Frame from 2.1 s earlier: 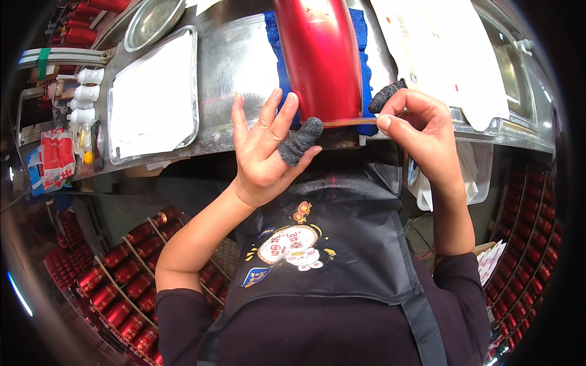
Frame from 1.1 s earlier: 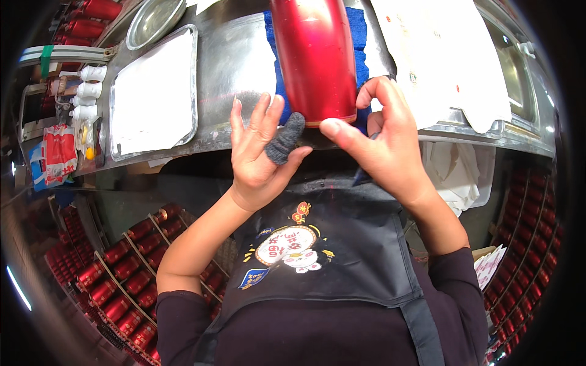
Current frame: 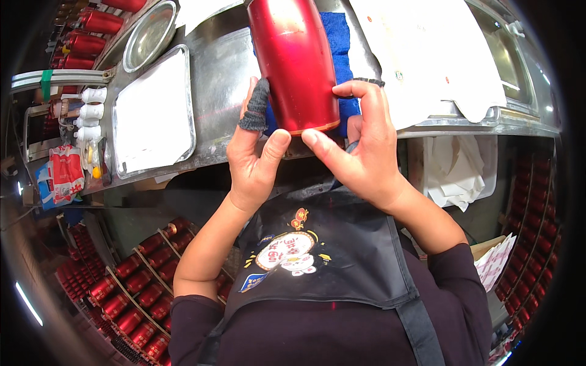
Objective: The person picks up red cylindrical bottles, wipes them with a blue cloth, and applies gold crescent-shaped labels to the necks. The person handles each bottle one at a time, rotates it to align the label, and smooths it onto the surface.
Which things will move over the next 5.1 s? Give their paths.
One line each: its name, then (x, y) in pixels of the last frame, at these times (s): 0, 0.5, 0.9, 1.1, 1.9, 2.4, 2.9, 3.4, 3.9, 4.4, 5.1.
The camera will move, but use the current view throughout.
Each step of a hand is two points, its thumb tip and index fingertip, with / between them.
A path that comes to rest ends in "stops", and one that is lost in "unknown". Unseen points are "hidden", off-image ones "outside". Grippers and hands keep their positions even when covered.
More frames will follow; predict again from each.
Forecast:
thin gold strip label: (319, 128) (325, 128) (323, 128) (329, 127) (322, 129) (311, 130) (314, 123) (323, 122) (315, 124) (310, 123) (311, 141)
blue rubber scraper: (351, 149) (350, 148) hidden hidden hidden (337, 180) (363, 177) (355, 202) hidden hidden (461, 79)
left hand: (288, 131)/(268, 87) (287, 130)/(269, 87) (294, 134)/(271, 87) (297, 133)/(269, 84) (302, 165)/(292, 138) (299, 160)/(291, 139) (316, 140)/(315, 132) (315, 115)/(312, 64) (314, 123)/(282, 80) (306, 118)/(291, 76) (301, 132)/(296, 94)
right hand: (314, 134)/(341, 91) (310, 130)/(340, 90) (305, 127)/(342, 85) (315, 125)/(344, 86) (301, 133)/(336, 84) (326, 124)/(338, 85) (364, 118)/(354, 90) (348, 151)/(338, 130) (357, 148)/(348, 129) (301, 168)/(298, 160) (441, 42)/(441, 33)

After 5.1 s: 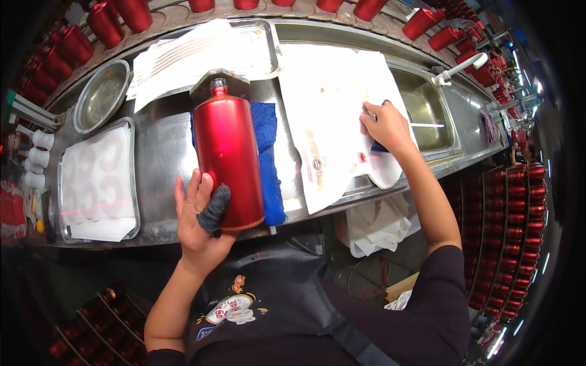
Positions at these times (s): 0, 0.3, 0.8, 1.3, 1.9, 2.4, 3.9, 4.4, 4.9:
red cylindrical bottle: (227, 157) (228, 159) (235, 159) (234, 156) (217, 168) (229, 161) stops
clear decal with gold lettering: hidden (348, 103) (345, 80) (329, 75) (264, 157) (232, 163) (239, 164) (236, 164) (240, 168)
blue rubber scraper: (378, 146) (349, 89) (346, 60) (369, 93) (342, 154) (310, 157) hidden hidden hidden
left hand: (232, 217)/(228, 189) (234, 219)/(231, 190) (247, 224)/(237, 191) (252, 216)/(222, 171) (216, 187)/(214, 145) (217, 193)/(205, 163) (241, 179)/(227, 126) (235, 212)/(201, 152) (247, 201)/(228, 141)
right hand: (361, 116)/(362, 107) (325, 75)/(339, 57) (322, 48)/(324, 48) (355, 52)/(355, 46) (283, 100)/(289, 87) (277, 111)/(266, 106) (297, 187)/(289, 180) (253, 199)/(245, 151) (257, 186)/(251, 132)

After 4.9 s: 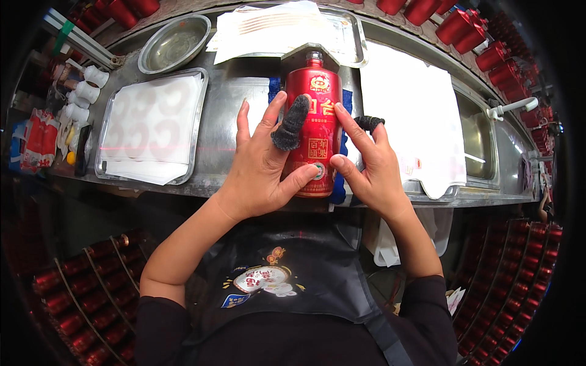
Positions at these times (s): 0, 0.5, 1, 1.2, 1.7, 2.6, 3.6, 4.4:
left hand: (316, 170)/(315, 110) (314, 160)/(306, 98) (322, 158)/(323, 95) (316, 157)/(312, 94) (303, 173)/(281, 93) (296, 160)/(275, 92) (298, 169)/(291, 100) (301, 177)/(292, 103)
right hand: (329, 159)/(337, 107) (324, 146)/(332, 93) (328, 150)/(336, 98) (332, 147)/(334, 98) (331, 178)/(340, 97) (323, 170)/(330, 103) (326, 172)/(334, 102) (328, 179)/(340, 100)

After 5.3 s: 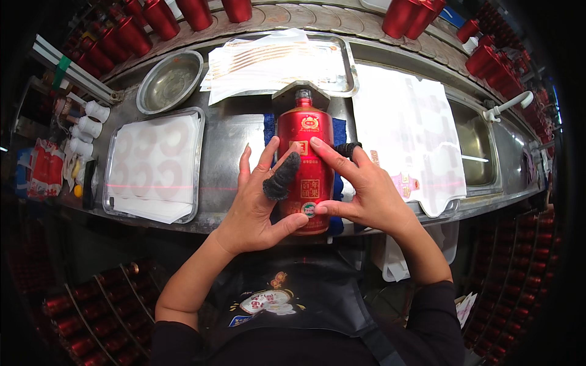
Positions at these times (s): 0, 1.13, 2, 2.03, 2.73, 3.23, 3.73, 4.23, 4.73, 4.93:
clear decal with gold lettering: (309, 178) (310, 178) (314, 174) (314, 174) (313, 174) (308, 174) (310, 176) (287, 172) (291, 170) (306, 170)
blue rubber scraper: hidden (338, 113) (317, 123) (316, 137) (304, 245) (326, 238) (315, 206) (353, 215) (351, 208) (357, 198)
left hand: (306, 220)/(300, 155) (319, 226)/(277, 148) (310, 210)/(278, 147) (307, 207)/(277, 146) (266, 207)/(241, 157) (294, 216)/(262, 157) (302, 233)/(268, 158) (302, 230)/(277, 165) (308, 224)/(279, 159) (318, 224)/(288, 162)
right hand: (318, 215)/(316, 145) (332, 115)/(322, 97) (332, 131)/(329, 123) (332, 149)/(325, 142) (320, 241)/(309, 241) (336, 239)/(336, 234) (331, 208)/(326, 201) (347, 199)/(352, 196) (351, 194)/(356, 194) (353, 190)/(359, 188)

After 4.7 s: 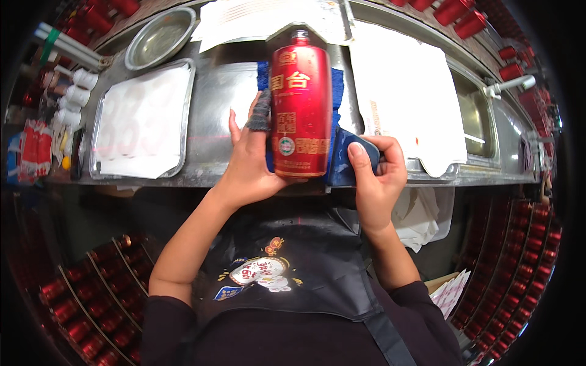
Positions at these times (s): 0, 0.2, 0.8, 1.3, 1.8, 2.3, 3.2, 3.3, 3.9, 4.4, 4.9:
red cylindrical bottle: (300, 106) (304, 108) (313, 103) (309, 106) (306, 104) (307, 106) (305, 106) (302, 109) (303, 109) (304, 108) (337, 111)
thin gold strip label: (299, 174) (306, 173) (313, 168) (318, 165) (309, 167) (309, 168) (303, 178) (302, 179) (309, 178) (308, 173) (338, 155)
clear decal with gold lettering: (287, 113) (304, 112) (332, 110) (324, 112) (322, 140) (329, 111) (293, 116) (287, 115) (288, 119) (289, 112) (329, 125)
blue rubber scraper: (352, 157) (359, 147) (364, 152) (304, 58) (304, 181) (334, 176) (306, 178) (345, 71) (367, 132) (375, 154) hidden
left hand: (305, 176)/(274, 104) (315, 175)/(284, 104) (326, 187)/(320, 148) (315, 166)/(281, 129) (318, 165)/(283, 114) (306, 171)/(271, 116) (307, 176)/(289, 119) (304, 177)/(280, 114) (300, 181)/(282, 108) (261, 102)/(258, 89) (330, 42)/(312, 41)
right hand: (352, 141)/(357, 142) (354, 138)/(361, 137) (356, 148)/(368, 137) (298, 74)/(298, 64) (328, 165)/(307, 162) (341, 190)/(337, 182) (323, 130)/(321, 121) (334, 100)/(334, 83) (350, 133)/(356, 135) (368, 146)/(374, 143) (330, 165)/(357, 116)

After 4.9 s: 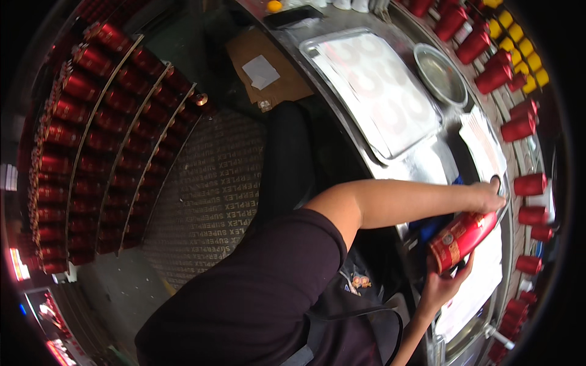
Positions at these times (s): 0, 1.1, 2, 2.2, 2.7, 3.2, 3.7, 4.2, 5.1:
red cylindrical bottle: (463, 236) (199, 124) (200, 100) (200, 100) (200, 100) (200, 100) (200, 100) (200, 100) hidden
blue rubber scraper: hidden (493, 233) (461, 253) (453, 286) (452, 275) (462, 217) hidden hidden (446, 268)
red cylindrical bottle: hidden hidden (468, 1) (484, 32) (484, 49) (448, 114) (461, 162) (459, 176) (459, 176)
left hand: (500, 200)/(488, 183) (195, 121)/(193, 121) (418, 6)/outside (493, 37)/(476, 0) (485, 13)/(476, 12) (457, 54)/(449, 62) (466, 177)/(493, 131) (432, 134)/(450, 104) (378, 133)/(381, 127)
right hand: (430, 259)/(470, 251) (496, 237)/(507, 219) (454, 245)/(475, 231) (452, 274)/(469, 266) (451, 263)/(467, 255) (457, 200)/(474, 180) (441, 181)/(460, 149) (447, 212)/(474, 196) (458, 231)/(479, 212)

